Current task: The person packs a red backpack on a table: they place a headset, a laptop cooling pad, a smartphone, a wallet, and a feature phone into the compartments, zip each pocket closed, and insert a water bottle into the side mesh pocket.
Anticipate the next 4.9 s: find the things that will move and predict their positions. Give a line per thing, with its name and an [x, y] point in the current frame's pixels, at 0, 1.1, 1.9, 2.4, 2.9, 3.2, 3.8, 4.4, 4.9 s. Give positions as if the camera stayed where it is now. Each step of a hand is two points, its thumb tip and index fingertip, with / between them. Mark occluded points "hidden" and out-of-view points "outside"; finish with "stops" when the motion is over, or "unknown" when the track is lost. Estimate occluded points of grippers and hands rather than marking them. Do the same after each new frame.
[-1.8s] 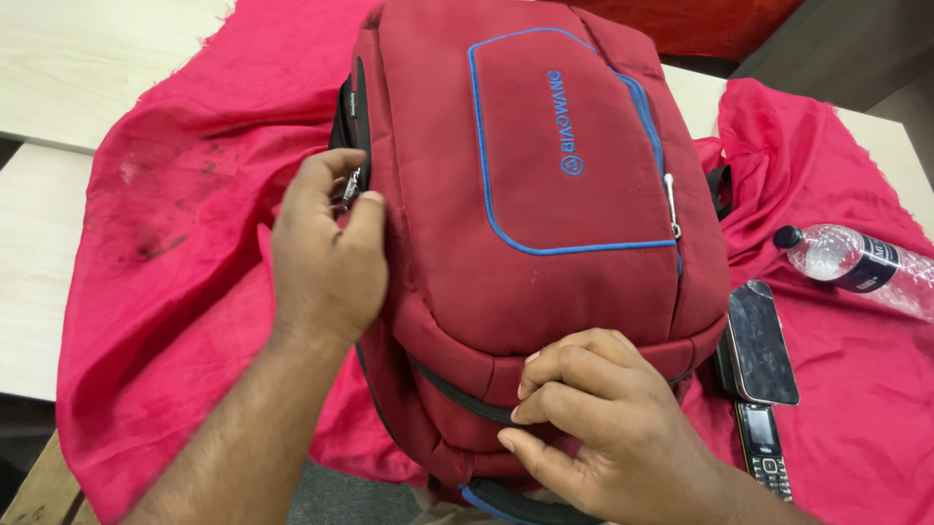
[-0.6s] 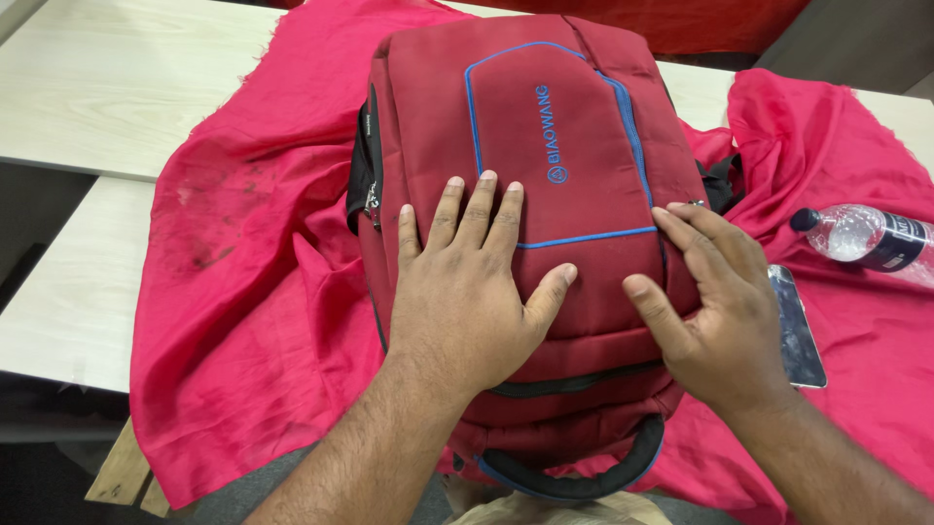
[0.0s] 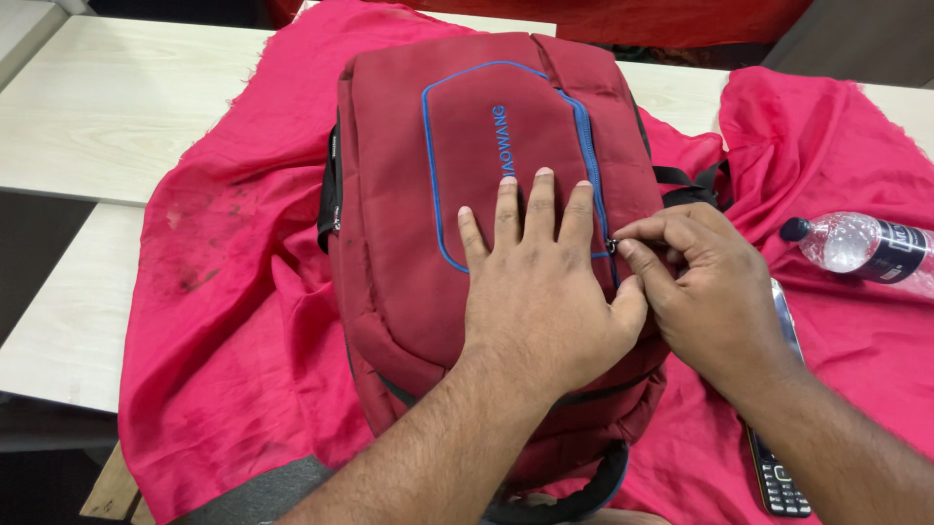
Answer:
red backpack: [493, 260] [518, 252] [511, 247] [507, 241] [522, 244] [526, 241] [532, 236] stops
smartphone: [787, 321] [787, 321] [787, 321] [787, 321] [787, 321] [787, 321] [787, 321] [772, 348] [775, 360]
left hand: [628, 280]/[571, 179] [621, 277]/[581, 189] [572, 295]/[575, 209] [568, 247]/[527, 164] [522, 171]/[503, 200] [540, 184]/[515, 201] [571, 209]/[544, 191] [576, 204]/[545, 188] [571, 208]/[540, 194]
right hand: [625, 248]/[628, 233] [604, 115]/[613, 115] [605, 110]/[612, 110] [636, 184]/[636, 158] [629, 237]/[624, 210] [569, 295]/[551, 246] [615, 326]/[588, 267] [735, 386]/[754, 351] [745, 390]/[791, 340]

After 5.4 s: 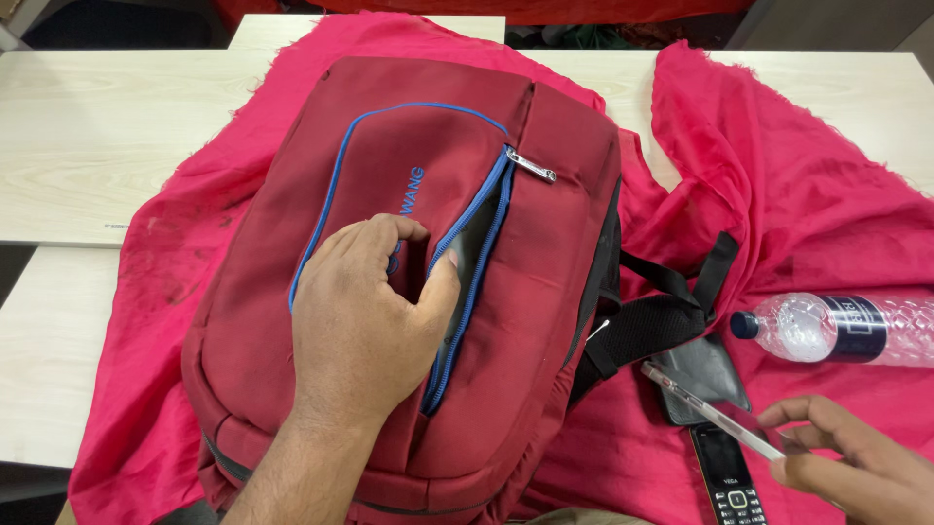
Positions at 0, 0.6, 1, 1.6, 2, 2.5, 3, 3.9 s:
red backpack: [409, 281] [400, 295] [400, 295] [400, 295] [400, 295] [400, 295] [397, 292] [391, 296]
smartphone: [722, 419] [574, 308] [442, 334] [426, 320] [432, 322] [461, 343] [550, 292] [471, 282]
left hand: [449, 258]/[417, 245] [457, 275]/[452, 248] [420, 240]/[458, 228] [396, 235]/[434, 227] [404, 249]/[438, 229] [444, 262]/[466, 268] [495, 273]/[433, 202] [436, 226]/[430, 225]
right hand: [783, 469]/[774, 423] [638, 430]/[617, 303] [499, 384]/[513, 239] [538, 335]/[504, 240] [536, 346]/[506, 241] [519, 355]/[493, 306] [599, 291]/[560, 252] [507, 282]/[530, 187]

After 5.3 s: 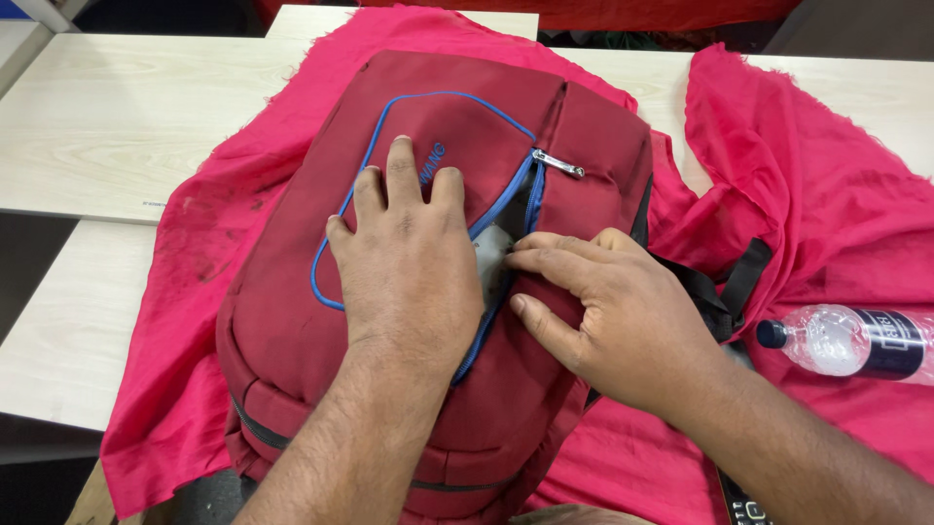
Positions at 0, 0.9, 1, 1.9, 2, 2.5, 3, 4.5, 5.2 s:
black leather wallet: [680, 420] [680, 420] [680, 420] [692, 378] [692, 376] [691, 376] [703, 373] [650, 398] [517, 371]
left hand: [449, 244]/[438, 184] [631, 310]/[592, 217] [612, 329]/[605, 223] [563, 330]/[530, 265] [557, 328]/[513, 247] [557, 331]/[512, 259] [556, 332]/[515, 259] [521, 306]/[509, 261] [526, 290]/[494, 309]
right hand: [525, 314]/[513, 263] [615, 375]/[620, 306] [632, 373]/[634, 310] [679, 393]/[727, 339] [678, 391]/[730, 338] [675, 387]/[724, 348] [720, 412]/[704, 391] [676, 366]/[639, 347] [625, 265]/[573, 278]

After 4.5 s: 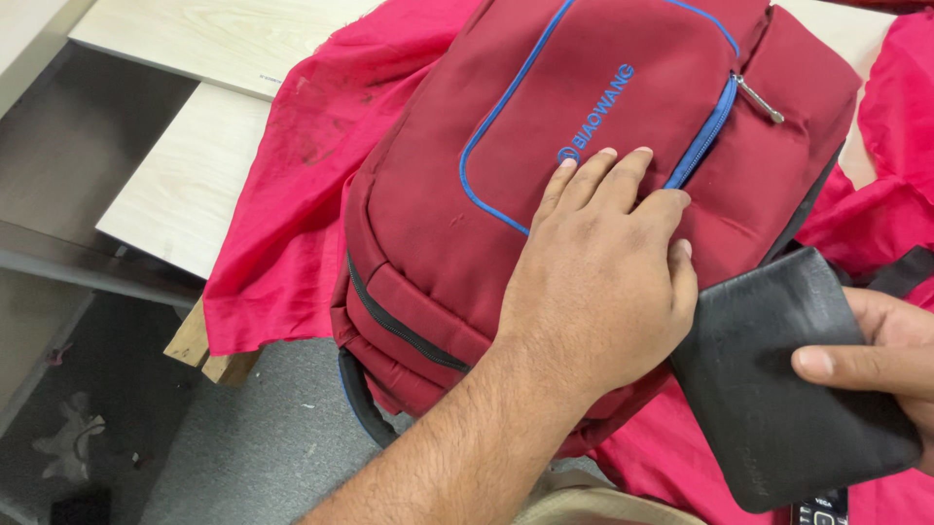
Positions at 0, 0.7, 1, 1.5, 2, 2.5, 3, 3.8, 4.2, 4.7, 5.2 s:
red backpack: [591, 187] [591, 187] [591, 187] [587, 201] [580, 202] [553, 187] stops
black leather wallet: [795, 379] [758, 289] [746, 287] [743, 278] [711, 280] [654, 238] [663, 234] [629, 207] [612, 217] [595, 182] [568, 205]
left hand: [676, 247]/[673, 198] [714, 224]/[654, 242] [687, 215]/[673, 156] [617, 278]/[675, 154] [586, 259]/[667, 171] [530, 232]/[583, 124] [528, 284]/[598, 125] [569, 317]/[567, 111] [543, 214]/[576, 146] [553, 171]/[585, 163] [537, 78]/[527, 119]
right hand: [800, 360]/[750, 332] [795, 233]/[712, 239] [774, 242]/[698, 236] [799, 237]/[717, 208] [749, 232]/[700, 185] [694, 205]/[664, 172] [741, 163]/[725, 114] [733, 135]/[646, 100] [745, 130]/[657, 137] [729, 119]/[638, 116] [629, 242]/[577, 167]

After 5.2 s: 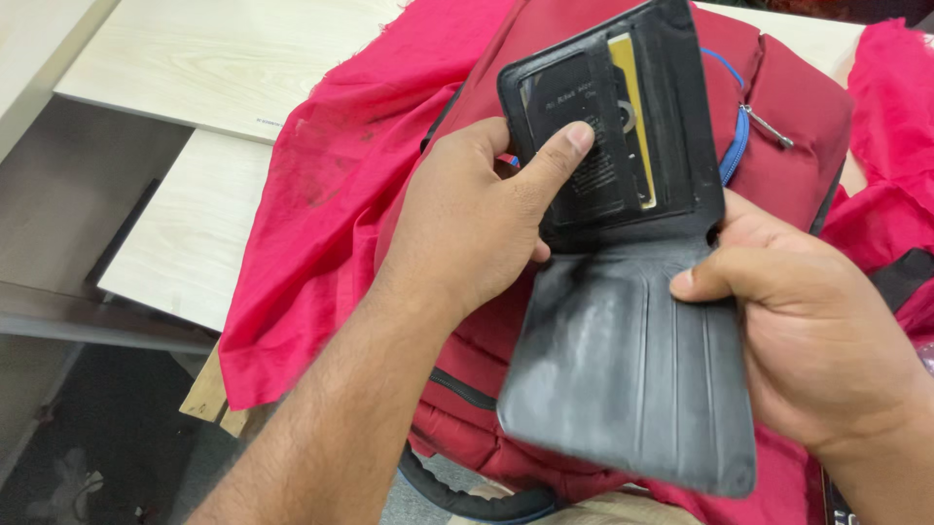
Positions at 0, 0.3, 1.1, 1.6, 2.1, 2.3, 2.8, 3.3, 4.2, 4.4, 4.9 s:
red backpack: [606, 241] [606, 241] [606, 241] [606, 241] [606, 241] [613, 223] [617, 226] [619, 227] [608, 228] [606, 227] [596, 226]
black leather wallet: [630, 248] [637, 252] [684, 265] [701, 237] [753, 261] [786, 258] [782, 281] [711, 202] hidden hidden hidden
left hand: [588, 124]/[566, 158] [592, 163]/[529, 108] [606, 191]/[645, 177] [666, 216]/[619, 127] [641, 237]/[651, 162] [680, 257]/[630, 139] [664, 182]/[625, 207] [678, 185]/[644, 202] [676, 190]/[648, 213] [676, 185]/[647, 211] [659, 203]/[642, 198]
right hand: [689, 278]/[624, 204] [691, 281]/[629, 202] [758, 200]/[717, 149] [741, 226]/[685, 187] [784, 249]/[734, 212] [820, 249]/[787, 221] [855, 281]/[803, 217] [733, 203]/[735, 157] [659, 190]/[666, 166] [652, 164]/[667, 151] [671, 189]/[684, 161]

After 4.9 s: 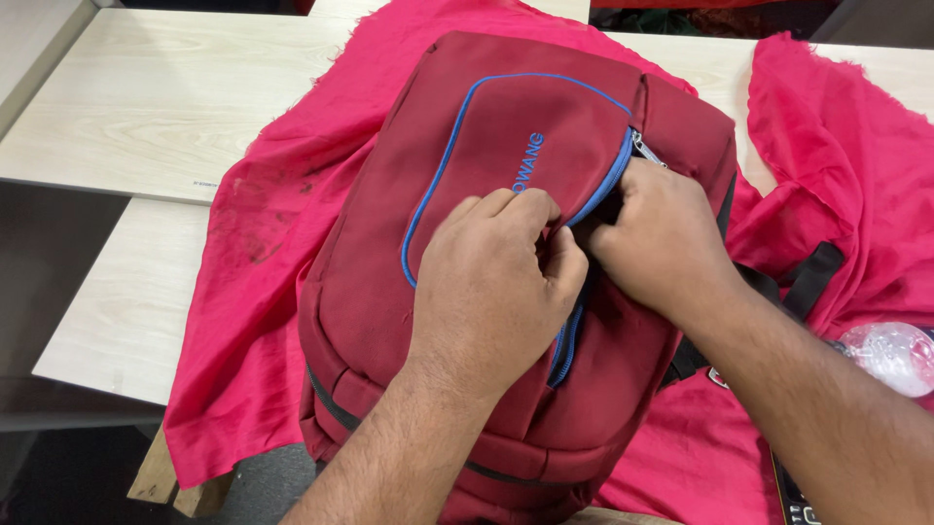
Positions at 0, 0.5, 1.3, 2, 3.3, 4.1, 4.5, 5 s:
black feature phone: [794, 496] [794, 496] [794, 496] [796, 490] [818, 333] [746, 283] [743, 281] [704, 294]
left hand: [561, 239]/[547, 235] [588, 267]/[537, 155] [651, 270]/[579, 158] [672, 274]/[639, 191] [718, 258]/[677, 218] [673, 315]/[689, 277] [674, 306]/[689, 268] [585, 258]/[523, 147]
right hand: [586, 218]/[595, 191] [627, 316]/[613, 256] [696, 407]/[702, 334] [767, 497]/[830, 444] [804, 367]/[745, 266] [733, 319]/[675, 234] [729, 321]/[677, 233] [696, 285]/[672, 225]

